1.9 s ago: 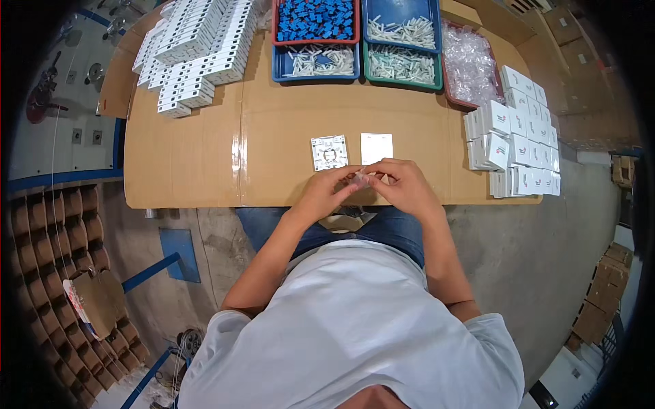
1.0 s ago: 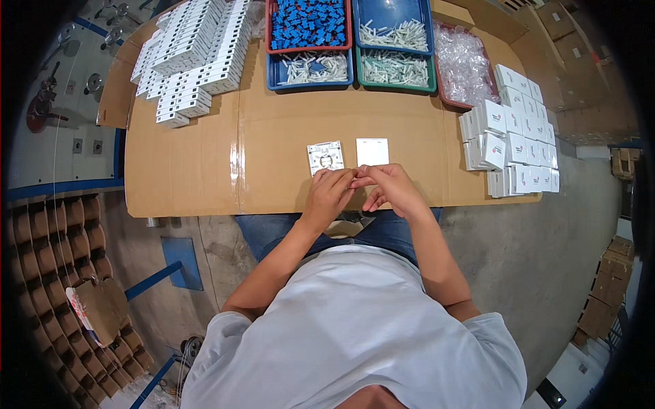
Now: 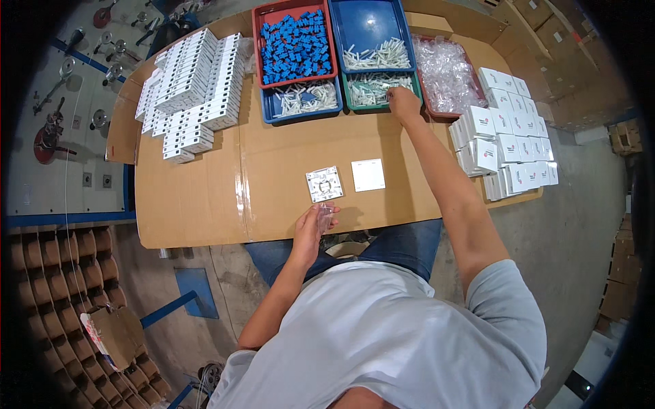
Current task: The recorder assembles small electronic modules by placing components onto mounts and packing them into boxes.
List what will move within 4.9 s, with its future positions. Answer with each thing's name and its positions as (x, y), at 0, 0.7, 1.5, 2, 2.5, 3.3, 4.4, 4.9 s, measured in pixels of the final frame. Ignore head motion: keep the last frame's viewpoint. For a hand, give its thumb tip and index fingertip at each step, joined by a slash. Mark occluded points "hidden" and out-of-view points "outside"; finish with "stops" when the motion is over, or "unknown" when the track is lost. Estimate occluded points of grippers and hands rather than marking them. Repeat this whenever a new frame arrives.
small clear plastic zip bag: (324, 216) (333, 192) (339, 198) (342, 198) (341, 196) (340, 193) (342, 180) (337, 180)
small white plastic wall plug: hidden (382, 124) (346, 189) hidden hidden hidden hidden hidden
left hand: (315, 204)/(332, 203) (316, 179)/(343, 176) (329, 181)/(351, 187) (334, 187)/(346, 187) (336, 189)/(343, 184) (335, 188)/(342, 180) (332, 191)/(336, 187) (338, 194)/(325, 171)
right hand: (392, 96)/(389, 93) (389, 121)/(388, 118) (351, 189)/(349, 184) (350, 193)/(350, 189) (348, 196)/(347, 194) (351, 199)/(349, 195) (351, 188)/(347, 183) (355, 185)/(354, 181)

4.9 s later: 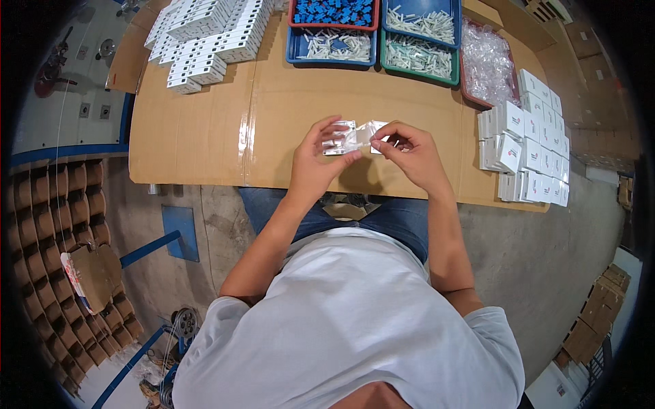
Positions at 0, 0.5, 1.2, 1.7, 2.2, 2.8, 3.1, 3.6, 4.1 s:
small clear plastic zip bag: (358, 136) (347, 142) (339, 140) (313, 145) stops
left hand: (357, 151)/(347, 124) (358, 151)/(351, 127) (347, 149)/(340, 126) (326, 144)/(316, 130) stops
right hand: (377, 145)/(376, 141) (363, 153)/(358, 145) (380, 129)/(375, 123) (404, 92)/(402, 87) (435, 29)/(432, 27) (426, 30)/(428, 24) (426, 25)/(427, 24) (434, 25)/(437, 22) (429, 33)/(429, 32)

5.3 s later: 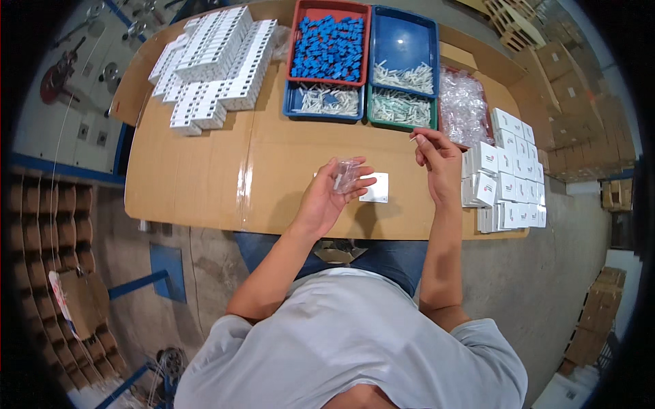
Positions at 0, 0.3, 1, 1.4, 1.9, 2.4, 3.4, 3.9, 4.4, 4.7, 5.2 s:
small clear plastic zip bag: (345, 176) (351, 187) (350, 189) (357, 170) (356, 170) (344, 176) (333, 181) (327, 179) (309, 196) (308, 197) (325, 183)
small white plastic wall plug: (413, 138) (364, 161) hidden hidden hidden hidden hidden hidden hidden hidden hidden
small white plastic wall plug: hidden hidden hidden hidden hidden hidden hidden hidden hidden (352, 99) (348, 135)
left hand: (332, 158)/(362, 160) (340, 171)/(370, 173) (338, 169)/(364, 172) (336, 171)/(354, 171) (344, 177)/(352, 175) (363, 188)/(341, 152) (349, 184)/(337, 159) (336, 184)/(326, 166) (318, 199)/(312, 186) (304, 190)/(314, 180) (305, 171)/(336, 168)
right hand: (419, 138)/(417, 127) (371, 156)/(369, 150) (361, 183)/(358, 181) (371, 167)/(367, 164) (368, 165)/(367, 163) (356, 178)/(354, 174) (350, 177)/(354, 175) (341, 168)/(342, 164) (358, 104)/(353, 100) (356, 102)/(354, 100) (356, 131)/(355, 126)

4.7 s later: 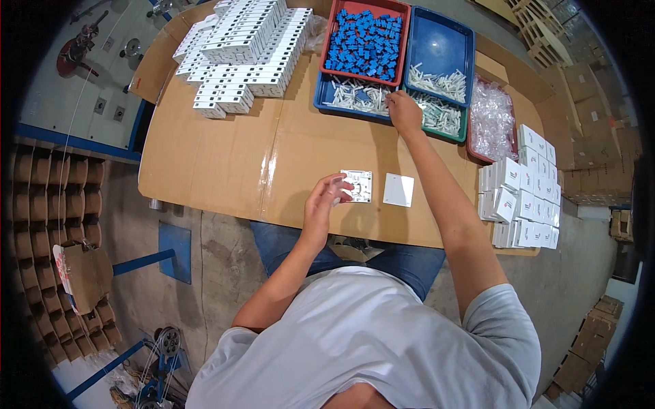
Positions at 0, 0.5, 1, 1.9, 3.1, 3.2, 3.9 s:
small clear plastic zip bag: (336, 193) (357, 182) (370, 190) (372, 203) (382, 193) (381, 193) (377, 189)
small white plastic wall plug: (386, 98) (384, 135) (378, 174) hidden hidden hidden hidden
left hand: (334, 186)/(344, 176) (338, 167)/(370, 168) (357, 173)/(384, 182) (362, 178)/(387, 192) (377, 186)/(391, 183) (374, 184)/(390, 182) (366, 168)/(387, 189)
right hand: (390, 101)/(387, 99) (393, 133)/(391, 127) (387, 174)/(385, 167) (382, 203)/(373, 200) (393, 184)/(391, 180) stops

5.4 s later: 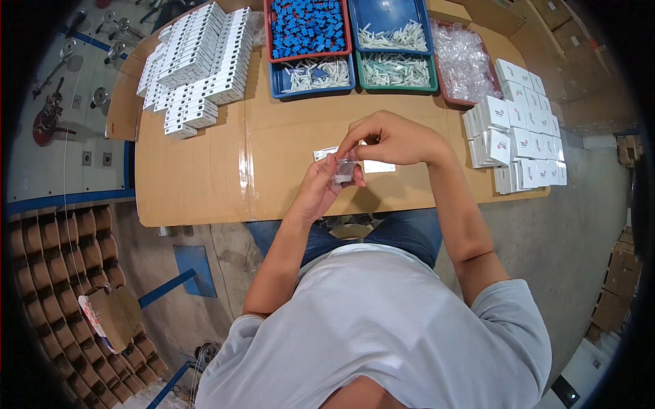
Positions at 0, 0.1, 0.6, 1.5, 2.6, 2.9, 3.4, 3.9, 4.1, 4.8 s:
small clear plastic zip bag: (345, 171) (345, 169) (343, 176) (332, 181) (353, 156) (351, 162) (362, 156) (358, 154) (354, 166) (342, 187)
small white plastic wall plug: hidden hidden hidden (415, 64) (357, 137) hidden hidden hidden hidden hidden
left hand: (327, 152)/(357, 157) (329, 154)/(357, 158) (340, 172)/(351, 165) (319, 173)/(338, 163) (335, 136)/(368, 140) (335, 141)/(366, 144) (355, 148)/(377, 147) (342, 149)/(371, 151) (340, 160)/(366, 162) (329, 181)/(350, 184)
right hand: (356, 155)/(342, 158) (358, 155)/(343, 158) (385, 101)/(380, 98) (410, 65)/(411, 62) (365, 137)/(361, 130) (362, 155)/(356, 151) (372, 145)/(367, 143) (370, 131)/(365, 131) (385, 133)/(381, 132) (416, 58)/(416, 52)

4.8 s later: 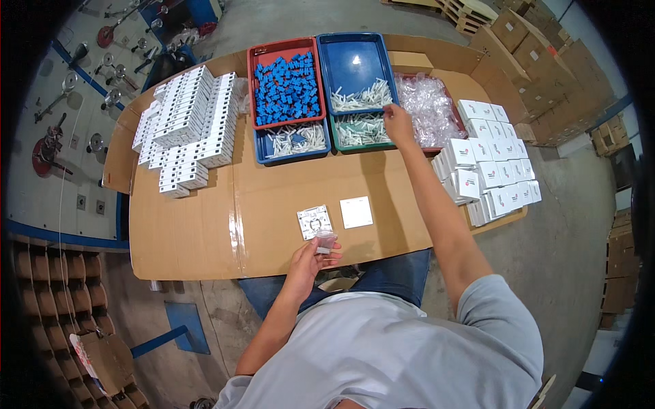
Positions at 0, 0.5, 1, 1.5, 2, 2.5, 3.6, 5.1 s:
small clear plastic zip bag: (325, 242) (317, 242) (318, 238) (320, 234) (318, 212) (324, 206) (327, 215) (314, 210)
small white plastic wall plug: hidden hidden hidden (375, 81) (382, 98) (375, 154) (327, 209) hidden
right hand: (385, 115)/(385, 109) (372, 103)/(368, 92) (372, 81)/(373, 78) (372, 84)/(373, 83) (384, 92)/(381, 87) (386, 149)/(386, 142) (339, 212)/(337, 205) (329, 211)/(325, 204)

